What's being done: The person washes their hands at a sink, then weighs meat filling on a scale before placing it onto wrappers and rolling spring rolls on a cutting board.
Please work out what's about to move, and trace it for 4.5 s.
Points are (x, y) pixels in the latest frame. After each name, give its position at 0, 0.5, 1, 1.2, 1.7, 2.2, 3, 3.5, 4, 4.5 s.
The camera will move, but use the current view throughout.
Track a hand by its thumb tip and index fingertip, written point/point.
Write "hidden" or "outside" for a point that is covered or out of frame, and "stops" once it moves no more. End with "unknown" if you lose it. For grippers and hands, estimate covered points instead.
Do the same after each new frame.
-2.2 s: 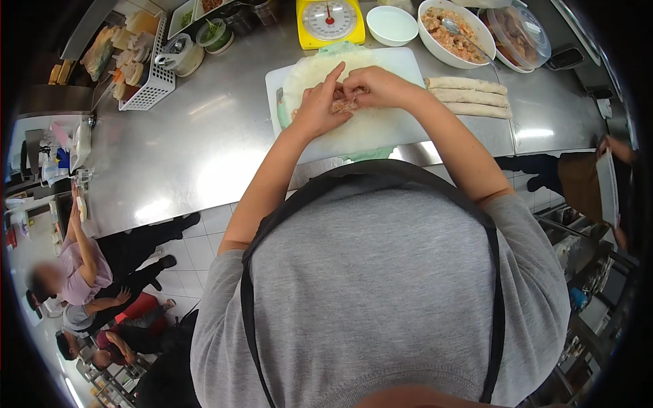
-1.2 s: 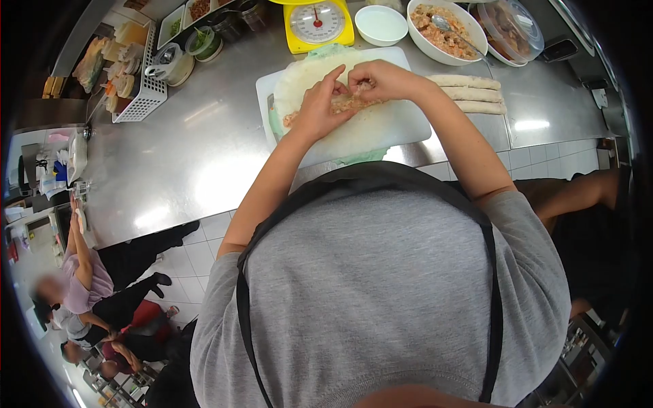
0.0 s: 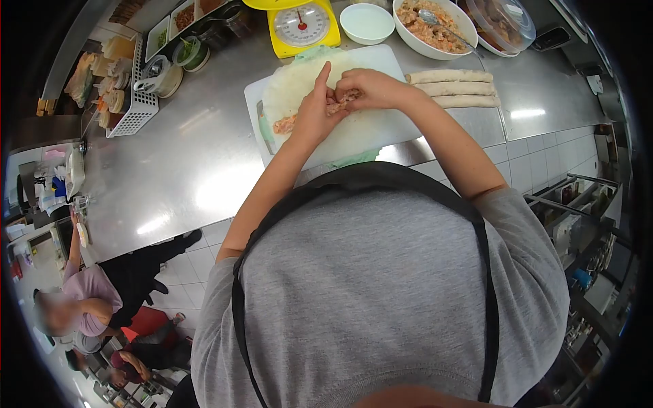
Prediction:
strip of meat filling: (333, 108) (334, 109) (331, 109) (331, 109) (331, 109) (331, 109) (343, 105) (331, 108) (322, 111) (294, 128)
left hand: (349, 113)/(329, 63) (348, 112)/(331, 61) (334, 98)/(322, 61) (315, 95)/(300, 63) (318, 97)/(311, 71) (343, 103)/(336, 72) (355, 110)/(352, 71) (346, 110)/(338, 75) (313, 120)/(308, 86) (291, 127)/(282, 101)
right hand: (352, 101)/(345, 95) (351, 102)/(342, 96) (425, 15)/(425, 11) (430, 36)/(430, 31) (420, 27)/(427, 28) (434, 34)/(444, 34) (373, 105)/(365, 93) (362, 104)/(355, 94) (364, 105)/(358, 92) (313, 130)/(300, 111)

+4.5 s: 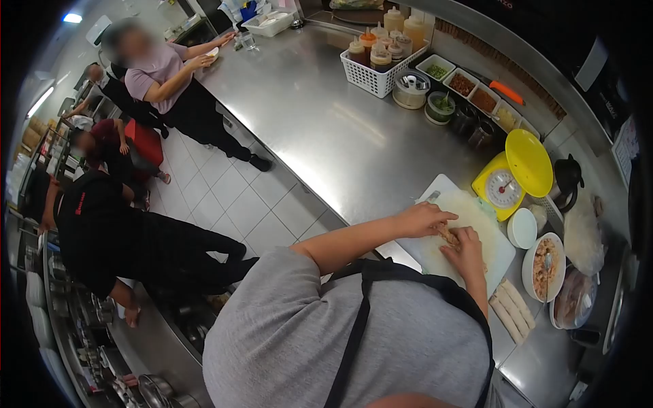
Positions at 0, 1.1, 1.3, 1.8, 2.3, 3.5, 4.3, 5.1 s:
strip of meat filling: (448, 236) (459, 244) (463, 247) (468, 251) hidden hidden hidden hidden
left hand: (438, 229)/(455, 213) (436, 232)/(455, 208) (436, 238)/(454, 213) (445, 250)/(447, 246) (449, 240)/(451, 231) (457, 200)/(461, 186) (476, 263)/(495, 251) (464, 244)/(488, 224)
right hand: (445, 246)/(453, 230) (467, 262)/(474, 252) (473, 270)/(482, 256) (461, 281)/(476, 264) (473, 250)/(478, 248) (503, 234)/(510, 231) (481, 269)/(488, 258) (473, 256)/(478, 244)

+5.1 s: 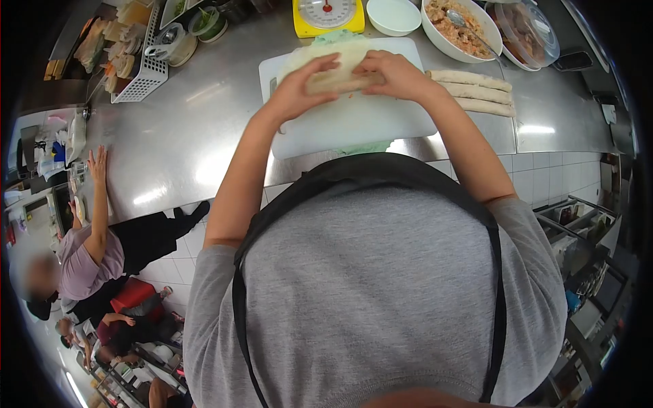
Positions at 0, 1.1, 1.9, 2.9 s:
round spring roll wrapper: (338, 73) (332, 73) (332, 78) (347, 92)
left hand: (337, 93)/(338, 51) (369, 94)/(377, 54) (318, 108)/(312, 65) (342, 114)/(345, 98)
right hand: (367, 89)/(359, 73) (387, 92)/(370, 60) (355, 97)/(342, 77) (379, 111)/(373, 96)

